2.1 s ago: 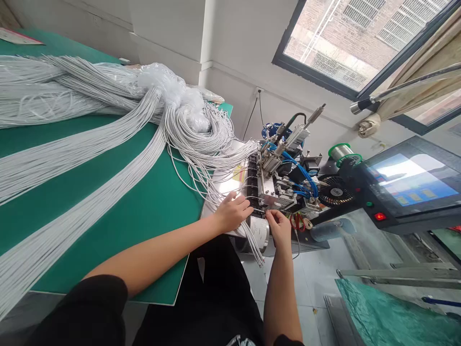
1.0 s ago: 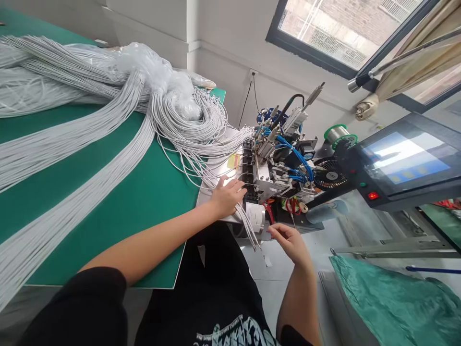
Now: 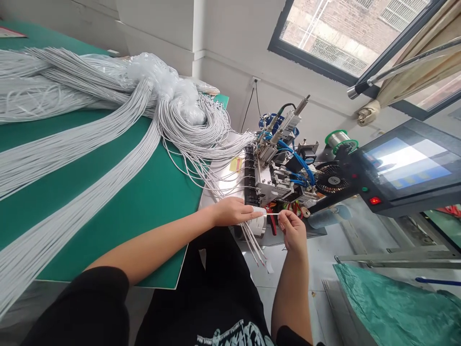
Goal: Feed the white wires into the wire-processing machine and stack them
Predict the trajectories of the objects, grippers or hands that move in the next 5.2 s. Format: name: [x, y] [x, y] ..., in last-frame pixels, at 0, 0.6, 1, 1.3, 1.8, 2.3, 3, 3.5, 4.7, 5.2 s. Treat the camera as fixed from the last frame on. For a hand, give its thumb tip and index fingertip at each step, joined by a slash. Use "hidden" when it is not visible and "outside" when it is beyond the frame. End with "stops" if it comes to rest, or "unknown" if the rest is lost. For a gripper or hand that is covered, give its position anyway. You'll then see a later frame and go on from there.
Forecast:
small bunch of white wires: [245, 228] [244, 224] [244, 222] [244, 218] [244, 214] [245, 217] [243, 214] [242, 213] [244, 227] [244, 224]
single white wire: [269, 214] [262, 204] [261, 204] [257, 201] [254, 200] [254, 200] hidden hidden hidden hidden
single white wire: hidden hidden hidden hidden hidden hidden hidden [252, 240] [268, 216] [262, 205]
left hand: [248, 213]/[261, 214] [240, 210]/[261, 206] [241, 208]/[257, 203] [239, 204]/[250, 199] [238, 206]/[246, 199] [237, 205]/[246, 199] [239, 202]/[251, 194] [241, 200]/[250, 195] [253, 215]/[249, 214] [244, 205]/[255, 202]
right hand: [281, 213]/[280, 215] [277, 201]/[274, 202] [272, 203]/[271, 206] [263, 203]/[264, 205] [263, 200]/[265, 207] [264, 201]/[264, 206] [265, 242]/[262, 244] [258, 251]/[255, 249] [283, 215]/[279, 213] [274, 207]/[271, 207]

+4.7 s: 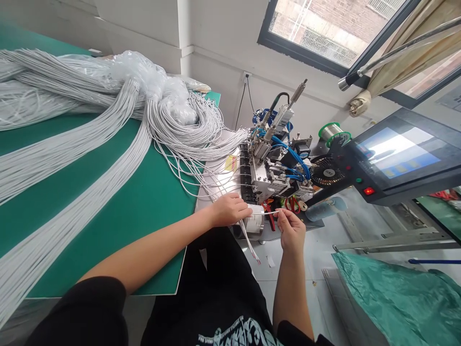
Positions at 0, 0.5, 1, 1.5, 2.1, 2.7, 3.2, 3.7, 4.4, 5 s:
small bunch of white wires: [242, 226] [242, 223] [240, 215] [241, 216] [242, 213] [241, 229] [241, 219] [239, 216] [238, 213] [237, 209]
single white wire: [265, 213] [259, 203] [251, 197] [251, 198] hidden hidden hidden hidden hidden hidden
single white wire: hidden hidden hidden hidden [253, 237] [263, 213] [258, 205] [256, 200] [252, 198] hidden
left hand: [250, 214]/[246, 213] [241, 204]/[252, 200] [235, 202]/[243, 197] [234, 203]/[240, 198] [236, 200]/[248, 194] [251, 218]/[253, 211] [244, 201]/[248, 203] [236, 201]/[249, 199] [234, 202]/[243, 197] [234, 200]/[244, 193]
right hand: [280, 211]/[276, 209] [271, 204]/[268, 204] [260, 198]/[261, 203] [261, 201]/[261, 207] [258, 247]/[258, 245] [275, 214]/[273, 213] [275, 204]/[270, 203] [264, 200]/[262, 200] [260, 198]/[262, 204] [269, 206]/[268, 214]

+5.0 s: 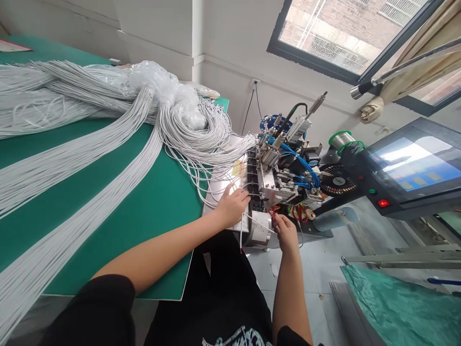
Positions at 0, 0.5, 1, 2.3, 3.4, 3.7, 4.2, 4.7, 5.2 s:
single white wire: hidden [263, 226] [264, 212] [259, 205] hidden hidden hidden hidden hidden
single white wire: hidden [242, 233] [241, 239] [243, 236] [266, 216] [270, 213] [266, 211] [264, 208] [260, 204]
left hand: [241, 207]/[251, 200] [244, 205]/[256, 204] [255, 212]/[248, 213] [242, 205]/[252, 204] [253, 210]/[259, 206] [256, 213]/[256, 211] [251, 209]/[252, 211] [245, 206]/[254, 206] [243, 204]/[253, 203]
right hand: [276, 215]/[275, 223] [278, 235]/[277, 239] [278, 210]/[274, 209] [266, 206]/[268, 211] [270, 223]/[267, 216] [286, 212]/[285, 210] [282, 210]/[277, 206] [272, 208]/[270, 207] [267, 204]/[268, 211]

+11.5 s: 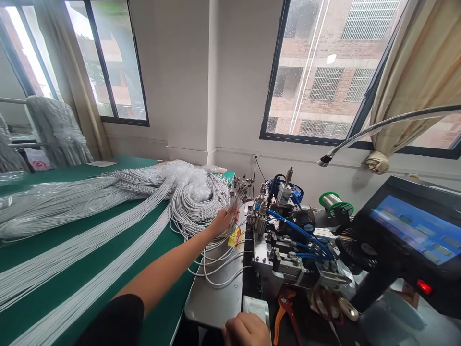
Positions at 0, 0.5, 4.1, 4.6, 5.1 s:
long bundle of white wires: [119, 267] [119, 267] [117, 300] [130, 316] [175, 283]
left hand: [237, 205]/[238, 215] [232, 205]/[239, 212] outside outside [170, 330]/[176, 297]

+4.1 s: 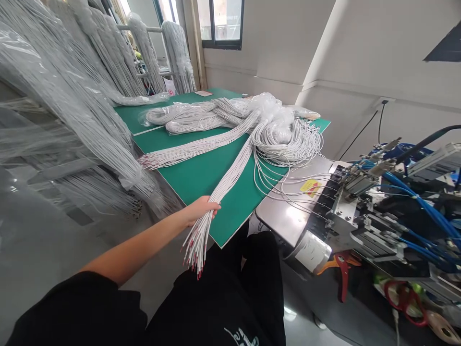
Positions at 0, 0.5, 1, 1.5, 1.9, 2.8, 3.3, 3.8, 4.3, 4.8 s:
long bundle of white wires: [229, 181] [240, 193] [272, 190] [270, 186] [267, 181] [268, 183] [267, 184] [267, 180] stops
single white wire: hidden hidden hidden hidden [318, 225] [321, 227] [317, 228] [316, 215] hidden hidden
single white wire: hidden hidden hidden hidden hidden hidden hidden hidden [322, 248] [323, 231]
left hand: [221, 208]/[217, 205] [248, 226]/[241, 224] [253, 214]/[258, 200] [296, 226]/[299, 225] [299, 219]/[306, 219] [303, 221]/[306, 223] [295, 219]/[299, 222] [296, 218]/[303, 222] [298, 217]/[309, 223] [301, 217]/[303, 224]

